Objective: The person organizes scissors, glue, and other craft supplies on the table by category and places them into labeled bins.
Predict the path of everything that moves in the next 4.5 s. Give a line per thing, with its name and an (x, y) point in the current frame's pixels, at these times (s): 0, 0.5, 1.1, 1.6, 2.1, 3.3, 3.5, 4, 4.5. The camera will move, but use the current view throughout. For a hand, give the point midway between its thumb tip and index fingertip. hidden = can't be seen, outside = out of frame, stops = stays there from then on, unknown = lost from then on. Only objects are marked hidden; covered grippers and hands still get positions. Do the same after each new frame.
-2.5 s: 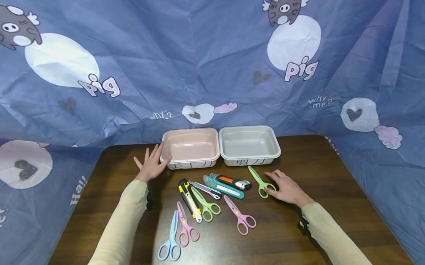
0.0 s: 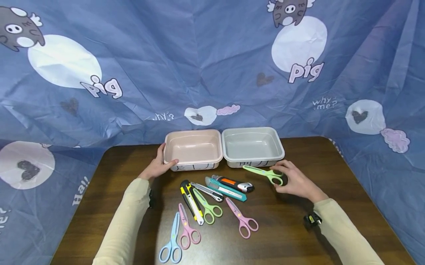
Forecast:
green scissors: (266, 174) (266, 163) (263, 153) (259, 147) (250, 146) (247, 150) (247, 149) (246, 153) (246, 153)
right hand: (267, 175) (268, 165) (266, 155) (262, 149) (253, 147) (248, 148) (248, 147) (249, 143) (249, 148)

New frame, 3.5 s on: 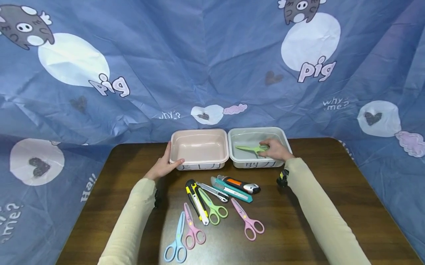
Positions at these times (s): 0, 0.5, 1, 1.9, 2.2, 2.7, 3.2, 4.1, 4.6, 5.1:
pink scissors: (247, 219) (247, 219) (247, 219) (247, 219) (247, 219) (247, 219) (247, 219) (246, 219) (245, 206) (243, 201)
right hand: (254, 148) (256, 143) (256, 148) (255, 161) (255, 169) (254, 186) (252, 197) (243, 220) (247, 209) (245, 204)

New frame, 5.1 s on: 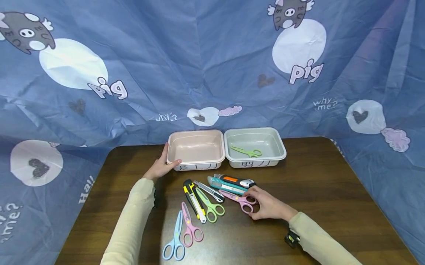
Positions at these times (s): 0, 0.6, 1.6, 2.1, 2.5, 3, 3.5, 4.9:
pink scissors: (240, 199) (239, 193) (245, 177) (252, 163) (259, 157) (259, 152) stops
right hand: (242, 202) (242, 194) (249, 178) (255, 167) (259, 161) (261, 154) (258, 150) (258, 151)

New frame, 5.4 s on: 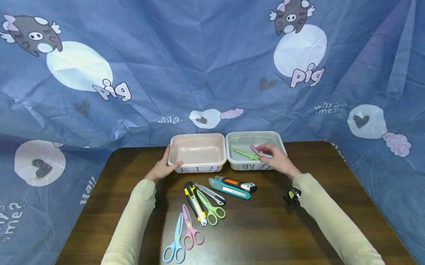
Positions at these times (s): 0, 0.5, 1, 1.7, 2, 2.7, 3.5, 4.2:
right hand: (254, 152) (246, 157) (242, 169) (241, 180) (239, 182) (237, 184) (236, 182) (234, 179)

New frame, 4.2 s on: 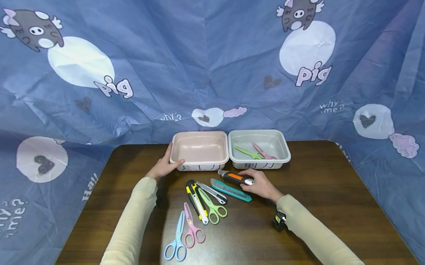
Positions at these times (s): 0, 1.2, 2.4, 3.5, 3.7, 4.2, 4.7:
black and orange utility knife: (236, 177) (218, 165) (202, 156) (201, 161) stops
right hand: (236, 178) (220, 165) (204, 155) (203, 153) (202, 154) (207, 158) (213, 171)

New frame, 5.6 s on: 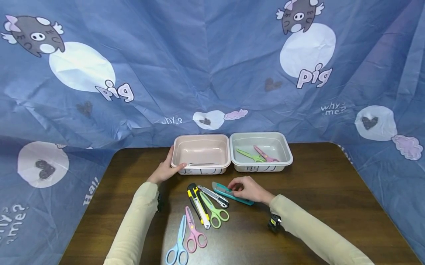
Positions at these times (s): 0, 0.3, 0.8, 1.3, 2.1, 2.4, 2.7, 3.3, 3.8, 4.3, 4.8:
teal utility knife: (232, 194) (232, 194) (230, 192) (230, 192) (226, 187) (225, 185) (223, 183) (219, 178) (213, 168) (208, 158) (205, 148)
right hand: (228, 188) (232, 190) (233, 192) (234, 193) (230, 187) (228, 185) (226, 184) (221, 178) (218, 169) (212, 159) (210, 148)

